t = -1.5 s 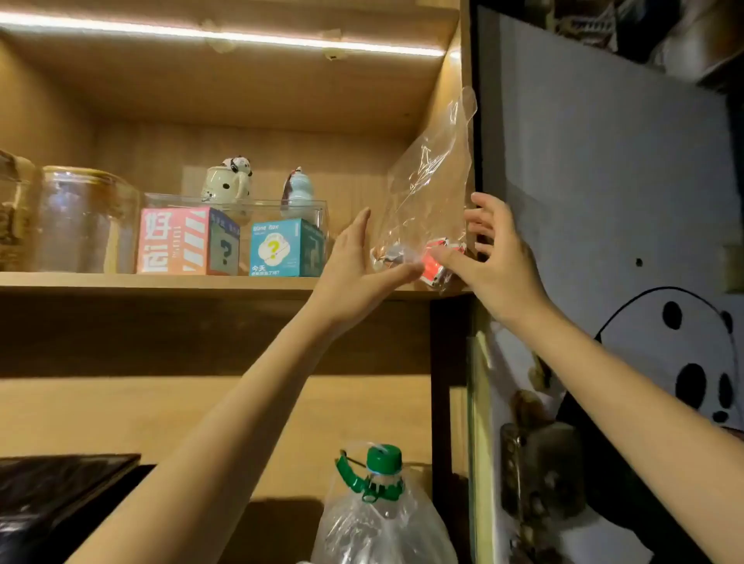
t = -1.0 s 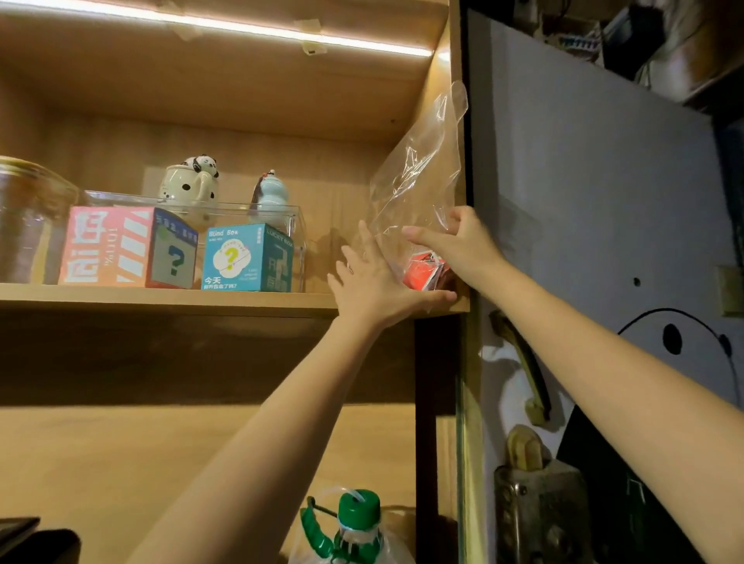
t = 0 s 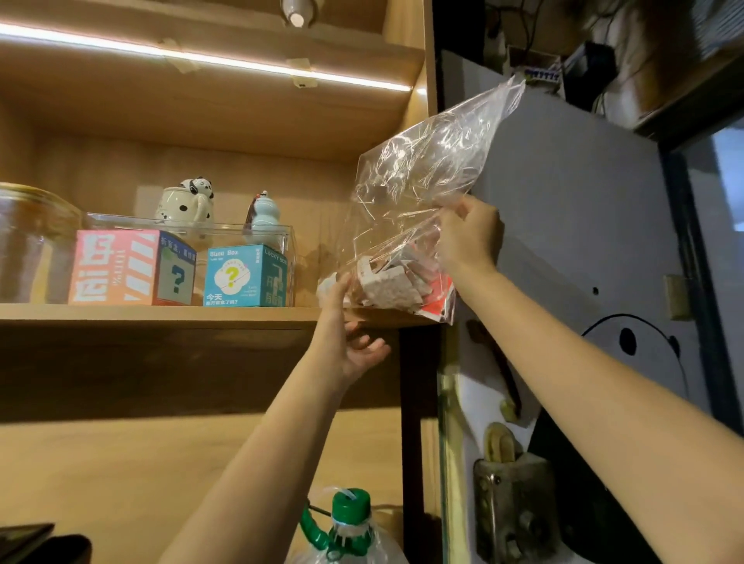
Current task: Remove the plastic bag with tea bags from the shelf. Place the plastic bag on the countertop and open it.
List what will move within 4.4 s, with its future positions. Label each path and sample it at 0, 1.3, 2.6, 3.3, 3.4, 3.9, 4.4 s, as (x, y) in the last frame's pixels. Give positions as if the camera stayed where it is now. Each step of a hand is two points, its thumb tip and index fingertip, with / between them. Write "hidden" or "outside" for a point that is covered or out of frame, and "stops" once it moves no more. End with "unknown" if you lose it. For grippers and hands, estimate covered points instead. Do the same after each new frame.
clear plastic bag for white tea bags: (413, 209) outside hidden hidden hidden hidden hidden
clear plastic bag of red tea bags: (432, 273) outside hidden hidden hidden hidden hidden

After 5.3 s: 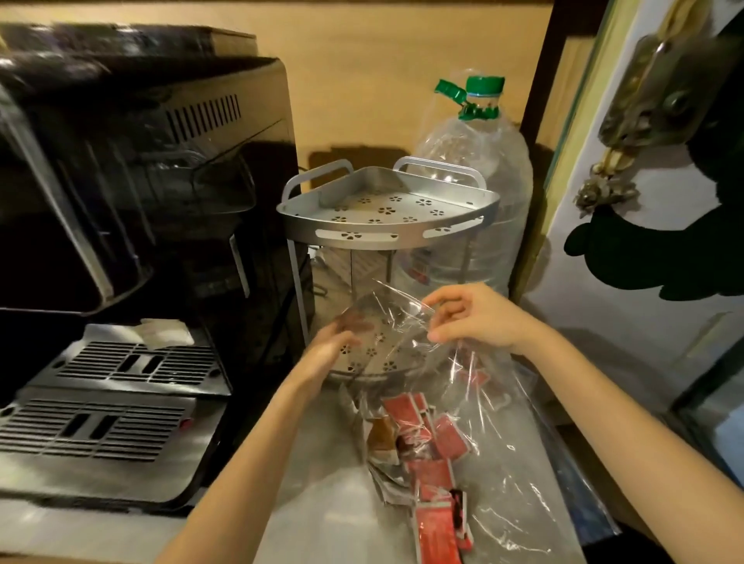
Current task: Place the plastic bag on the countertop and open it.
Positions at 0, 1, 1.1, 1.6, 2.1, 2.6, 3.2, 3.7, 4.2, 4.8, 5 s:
clear plastic bag for white tea bags: (424, 390) (428, 389) (427, 390) (427, 393) (429, 397) (436, 402) (446, 417) (438, 427) (444, 422) (443, 402) (449, 403)
left hand: (364, 341)/(372, 324) (399, 318)/(399, 323) (394, 321)/(396, 322) (385, 317)/(391, 322) (391, 316)/(393, 321) (401, 314)/(401, 324) (432, 347)/(426, 347) (435, 356)/(428, 351) (424, 371)/(418, 358) (407, 364)/(405, 356) (441, 369)/(441, 351)
right hand: (428, 341)/(416, 308) (392, 302)/(384, 296) (398, 307)/(389, 299) (399, 311)/(393, 304) (406, 304)/(402, 303) (442, 285)/(437, 290) (442, 284)/(435, 265) (439, 354)/(427, 343) (446, 343)/(447, 345) (472, 313)/(468, 316) (468, 316)/(463, 320)

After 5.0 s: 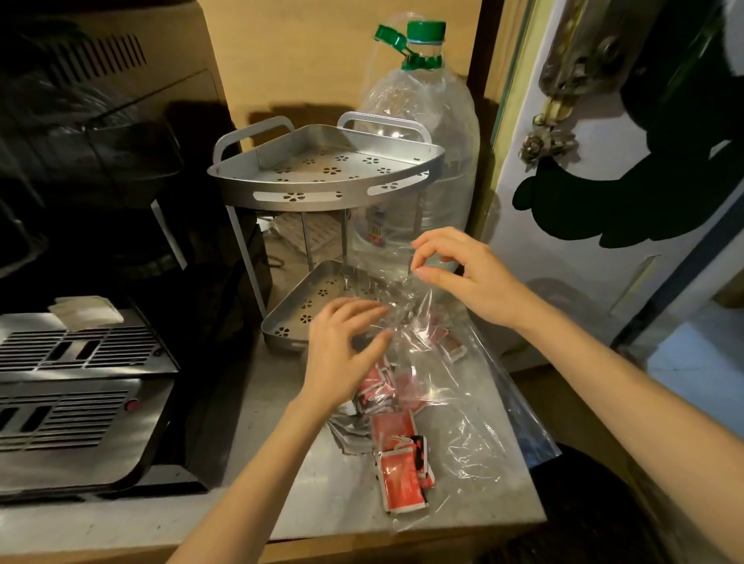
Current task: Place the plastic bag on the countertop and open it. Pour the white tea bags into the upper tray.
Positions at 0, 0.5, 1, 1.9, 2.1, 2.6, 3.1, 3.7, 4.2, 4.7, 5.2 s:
clear plastic bag for white tea bags: (401, 355) (401, 372) (399, 360) (405, 351) (401, 342) (414, 329) (403, 326) (405, 331) (389, 338) (384, 300) (403, 167)
bunch of white tea bags: (351, 427) (351, 427) (351, 427) (352, 418) (348, 418) (360, 432) (355, 425) (350, 421) (345, 421) (359, 408) (321, 293)
left hand: (393, 324)/(393, 307) (412, 349)/(416, 332) (406, 354)/(403, 346) (375, 342)/(375, 340) (364, 342)/(366, 335) (391, 333)/(387, 295) (360, 212)/(358, 206) (308, 317)/(305, 304) (322, 396)/(339, 407) (330, 394)/(336, 400) (291, 260)/(340, 248)
right hand: (415, 270)/(411, 274) (413, 308)/(375, 288) (434, 329)/(422, 334) (466, 310)/(462, 316) (487, 297)/(485, 303) (481, 277)/(491, 234) (490, 266)/(485, 222) (392, 227)/(409, 190) (377, 244)/(381, 244) (339, 178)/(346, 186) outside

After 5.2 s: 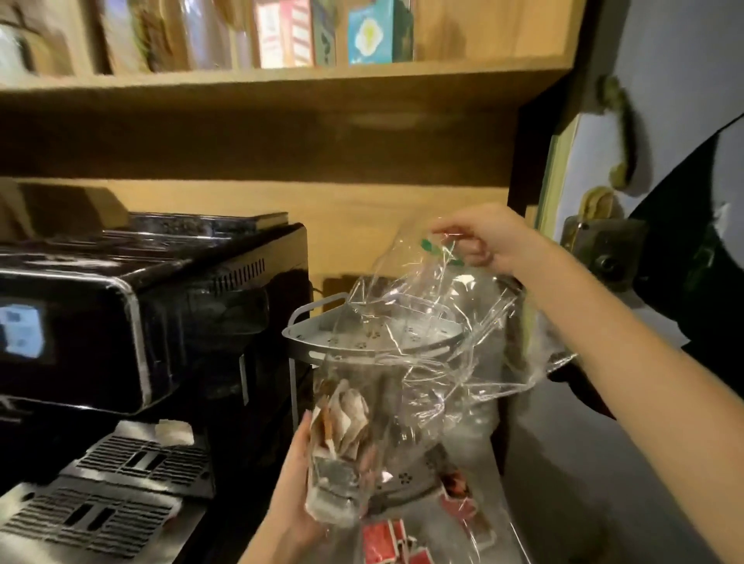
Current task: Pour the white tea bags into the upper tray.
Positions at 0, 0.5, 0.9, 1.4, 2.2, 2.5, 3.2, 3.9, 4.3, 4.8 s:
clear plastic bag for white tea bags: (413, 355) (446, 262) (418, 249) (381, 240) (363, 251) (374, 258) (380, 256) (387, 254) (394, 234) (394, 242)
bunch of white tea bags: (337, 448) (343, 330) (333, 266) (315, 211) (357, 184) (378, 193) (391, 305) (394, 332) stops
left hand: (322, 413)/(360, 410) (330, 278)/(368, 285) (353, 236)/(353, 253) (340, 210)/(326, 207) (369, 192)/(380, 168) (387, 206)/(402, 174) (396, 208)/(388, 168) (341, 192)/(340, 196) (333, 132)/(336, 131) (354, 267)/(360, 260)
right hand: (431, 228)/(431, 236) (523, 170)/(517, 176) (507, 207)/(510, 210) (445, 259)/(443, 265) (412, 322)/(417, 290) (405, 241)/(427, 225) (407, 203)/(410, 202) (429, 205)/(431, 199) (436, 175)/(437, 172) (437, 190)/(437, 187)

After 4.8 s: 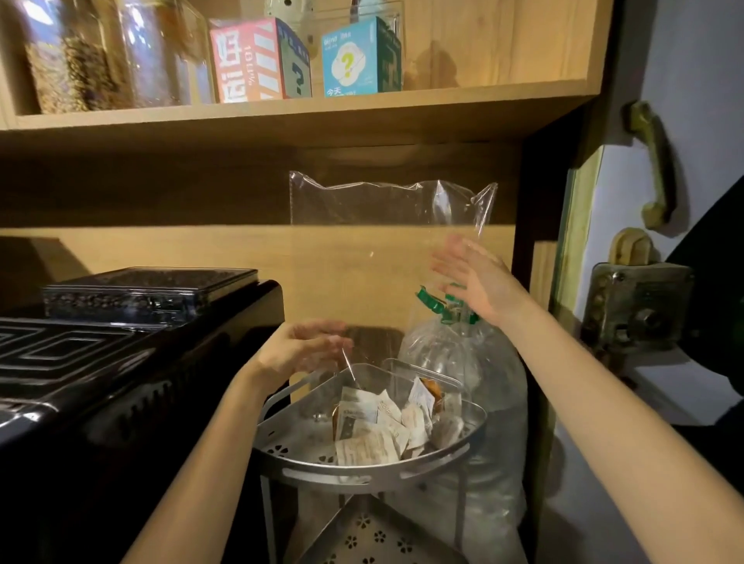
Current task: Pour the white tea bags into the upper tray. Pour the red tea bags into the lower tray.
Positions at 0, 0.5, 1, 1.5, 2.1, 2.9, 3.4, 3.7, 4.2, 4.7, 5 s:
clear plastic bag for white tea bags: (389, 308) (380, 278) (379, 246) (383, 235) (427, 529) outside outside outside outside outside outside
left hand: (341, 343)/(348, 331) (336, 306)/(343, 300) (318, 264)/(327, 258) (323, 256)/(339, 252) (353, 447)/(364, 426) outside outside outside outside outside outside
right hand: (442, 244)/(440, 238) (435, 288)/(427, 287) (429, 264)/(423, 266) (451, 235)/(450, 238) (507, 442)/(501, 444) outside outside outside outside outside outside

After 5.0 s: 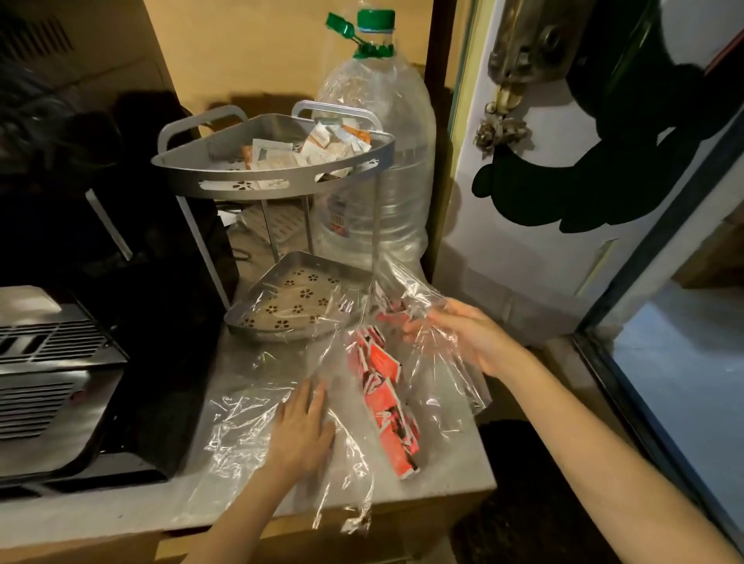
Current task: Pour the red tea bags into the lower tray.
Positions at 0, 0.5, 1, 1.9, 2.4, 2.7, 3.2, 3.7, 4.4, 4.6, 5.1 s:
clear plastic bag for white tea bags: (291, 407) (334, 403) (359, 410) (323, 422) (308, 442) stops
clear plastic bag of red tea bags: (401, 378) (469, 309) (449, 272) (344, 307) (338, 352) (343, 363) (341, 355) (337, 348) (339, 344) (333, 316) (306, 355)
left hand: (332, 419)/(321, 376) (358, 417)/(365, 381) (372, 427)/(396, 391) (378, 406)/(383, 399) (280, 345)/(259, 318) (292, 296)/(273, 280) (276, 260)/(276, 251) (274, 246)/(281, 242) (274, 272)/(278, 263) (268, 257)/(269, 245) (268, 341)/(274, 331)
right hand: (424, 313)/(417, 316) (485, 227)/(486, 229) (473, 141)/(465, 138) (340, 218)/(333, 216) (322, 301)/(320, 297) (336, 319)/(339, 309) (338, 271)/(338, 265) (323, 261)/(330, 263) (334, 241)/(333, 240) (332, 214)/(327, 213) (322, 389)/(310, 373)

